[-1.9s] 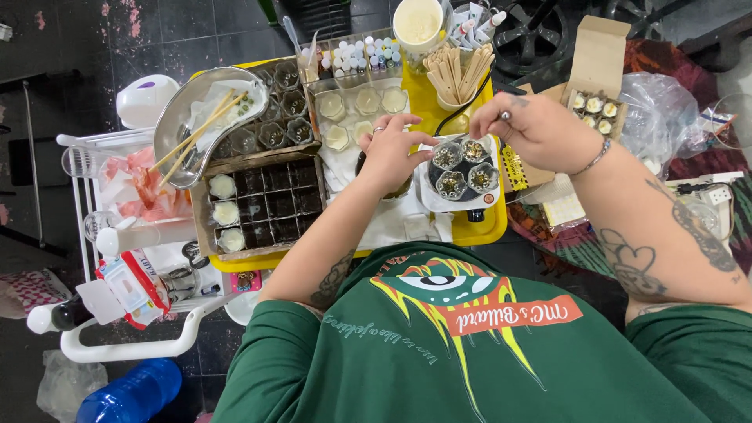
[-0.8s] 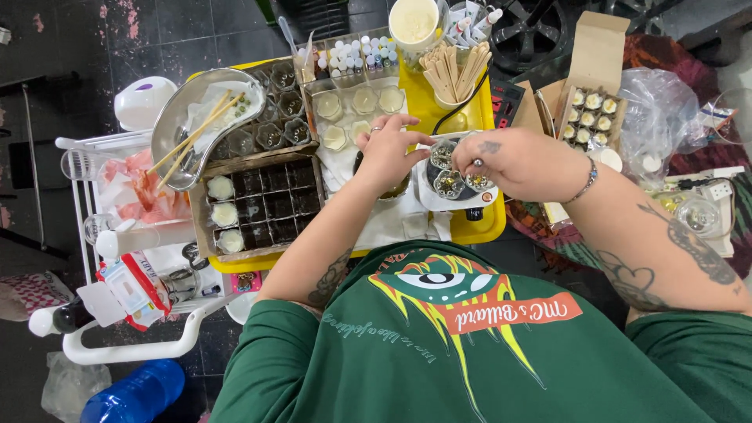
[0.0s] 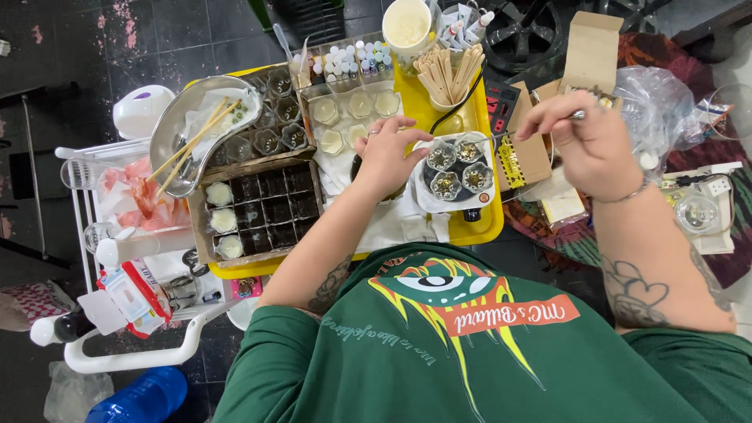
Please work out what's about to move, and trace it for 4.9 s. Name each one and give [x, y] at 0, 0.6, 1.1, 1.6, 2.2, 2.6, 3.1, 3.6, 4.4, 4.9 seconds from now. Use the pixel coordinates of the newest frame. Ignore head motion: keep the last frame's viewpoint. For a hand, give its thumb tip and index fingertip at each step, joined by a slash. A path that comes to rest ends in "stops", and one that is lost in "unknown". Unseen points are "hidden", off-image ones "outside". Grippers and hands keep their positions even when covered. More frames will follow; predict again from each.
thin metal tool: [535, 127] [501, 135] [499, 129] [499, 131] [501, 135] [504, 135] [499, 141] [499, 145] [499, 127] [499, 125]
left hand: [428, 157]/[429, 146] [453, 141]/[456, 135] [449, 146]/[453, 142] stops
right hand: [549, 120]/[543, 129] [528, 130]/[524, 138] [523, 119]/[507, 125] [527, 124]/[522, 130] [524, 131]/[512, 133] [532, 123]/[517, 128] [524, 136]/[510, 139] [518, 140]/[508, 141] [525, 115]/[520, 123] [520, 116]/[510, 123]

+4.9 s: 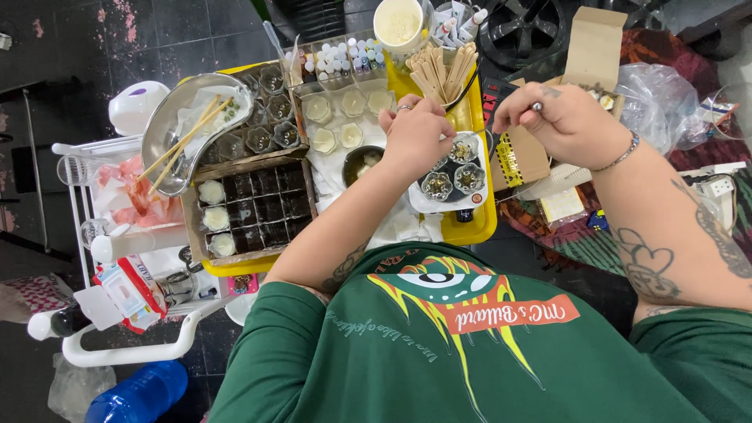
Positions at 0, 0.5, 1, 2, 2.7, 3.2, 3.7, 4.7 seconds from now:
thin metal tool: [495, 126] [496, 128] [499, 135] [497, 137] [493, 145] [497, 148] stops
right hand: [516, 116]/[506, 124] [519, 118]/[511, 124] [520, 130]/[512, 133] [518, 133]/[506, 136] [513, 146]/[504, 145] [514, 149]/[516, 153] stops

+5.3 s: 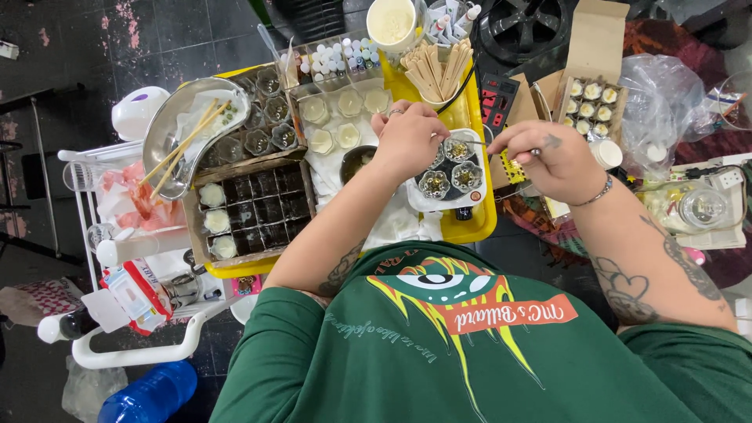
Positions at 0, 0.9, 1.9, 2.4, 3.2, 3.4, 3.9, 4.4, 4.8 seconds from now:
thin metal tool: [493, 147] [499, 150] [491, 157] [526, 156] [479, 194] [479, 190] [486, 190] [487, 193] [443, 219]
small hexagonal glass jar: [434, 184] [434, 184] [434, 184] [434, 184] [442, 182] [442, 180] [438, 180] [438, 195] [412, 224]
left hand: [434, 140]/[445, 142] [437, 141]/[445, 143] [437, 141]/[445, 144] [428, 151]/[431, 140] [455, 199]/[426, 177] [455, 196]/[425, 179] [451, 195]/[422, 179] [449, 210]/[422, 193] [422, 232]/[400, 218]
right hand: [508, 154]/[509, 155] [515, 158]/[514, 159] [509, 164]/[504, 162] [546, 166]/[547, 163] [491, 194]/[491, 196] [491, 190]/[489, 194] [499, 184]/[495, 189] [501, 189]/[496, 193] [455, 219]/[450, 219]

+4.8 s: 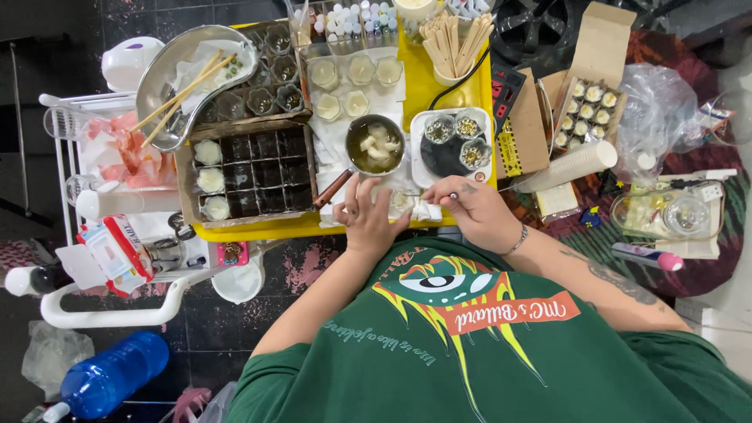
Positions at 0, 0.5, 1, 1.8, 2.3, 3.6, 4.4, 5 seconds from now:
thin metal tool: [430, 196] [416, 198] [398, 199] [395, 215] [400, 209] [406, 204] [405, 199] [408, 199]
small hexagonal glass jar: [398, 204] [386, 191] [386, 191] [386, 191] [386, 191] [386, 191] [384, 186] hidden
small hexagonal glass jar: [475, 154] [475, 154] [475, 154] [475, 154] hidden [360, 191] hidden hidden
left hand: [408, 213]/[387, 195] [368, 198]/[347, 178] [325, 179]/[300, 146] [443, 170]/[467, 138] [459, 144]/[468, 146] [362, 208]/[355, 179] [375, 205]/[379, 166] [376, 205]/[379, 180]
right hand: [441, 197]/[437, 197] [425, 206]/[419, 203] [409, 204]/[406, 206] [401, 231]/[396, 227] [407, 224]/[402, 219] [419, 218]/[409, 213] [420, 213]/[411, 208] [421, 213]/[414, 209]

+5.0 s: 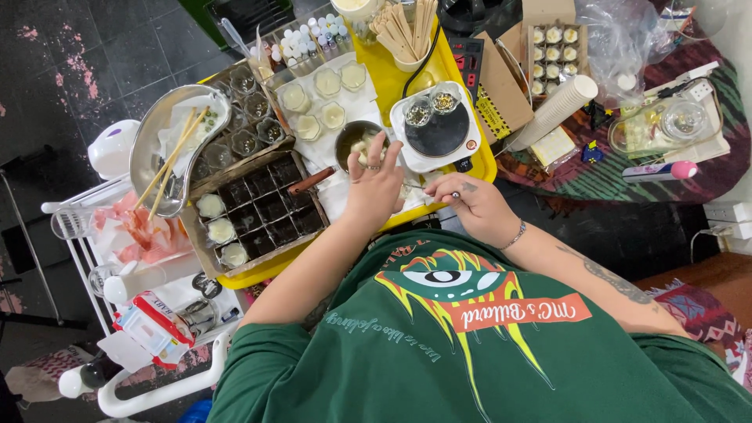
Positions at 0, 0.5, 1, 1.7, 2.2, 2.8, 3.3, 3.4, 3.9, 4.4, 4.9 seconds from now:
thin metal tool: [429, 189] [428, 183] [425, 193] [428, 194] [427, 200] [423, 200] [427, 198] stops
small hexagonal glass jar: [418, 113] [418, 113] [418, 113] [418, 108] [385, 146] [356, 193] stops
left hand: [396, 206]/[392, 181] [391, 182]/[389, 166] [393, 156]/[386, 130] [416, 134]/[398, 108] [393, 165]/[369, 135] [357, 210]/[340, 195] [358, 206]/[337, 189] [359, 207]/[337, 181] [367, 171]/[356, 150] [454, 122]/[436, 92] [443, 121]/[434, 95]
right hand: [446, 199]/[439, 197] [442, 186]/[437, 190] [438, 205]/[433, 202] [442, 208]/[436, 208] [441, 215]/[436, 216] [437, 216]/[433, 215] [446, 210]/[436, 212] [445, 208]/[437, 210] [443, 213]/[437, 213] [443, 215]/[436, 218] [450, 210]/[440, 212]

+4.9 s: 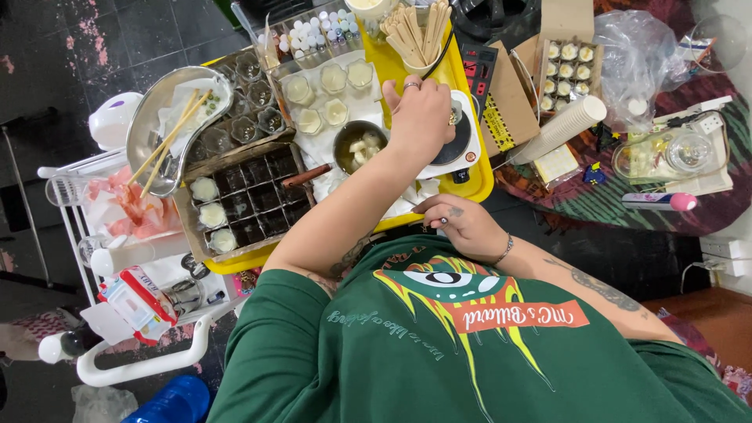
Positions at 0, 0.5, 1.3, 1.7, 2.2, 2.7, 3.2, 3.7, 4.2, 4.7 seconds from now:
small hexagonal glass jar: [452, 114] [406, 156] [337, 220] [348, 220] [341, 223] [336, 223] [332, 215] stops
left hand: [444, 132]/[437, 105] [443, 131]/[439, 109] [339, 227]/[325, 195] [354, 228]/[337, 196] [347, 238]/[327, 209] [343, 237]/[323, 217] [337, 228]/[317, 216] [336, 235]/[311, 209] [384, 205]/[381, 184] [386, 184]/[383, 175]
right hand: [441, 221]/[430, 223] [443, 219]/[431, 221] [431, 204]/[427, 206] [432, 204]/[425, 204] [428, 202]/[423, 205] [423, 204]/[421, 207] [422, 206]/[420, 208] [422, 206]/[420, 208] [428, 223]/[417, 222] [436, 221]/[421, 220]

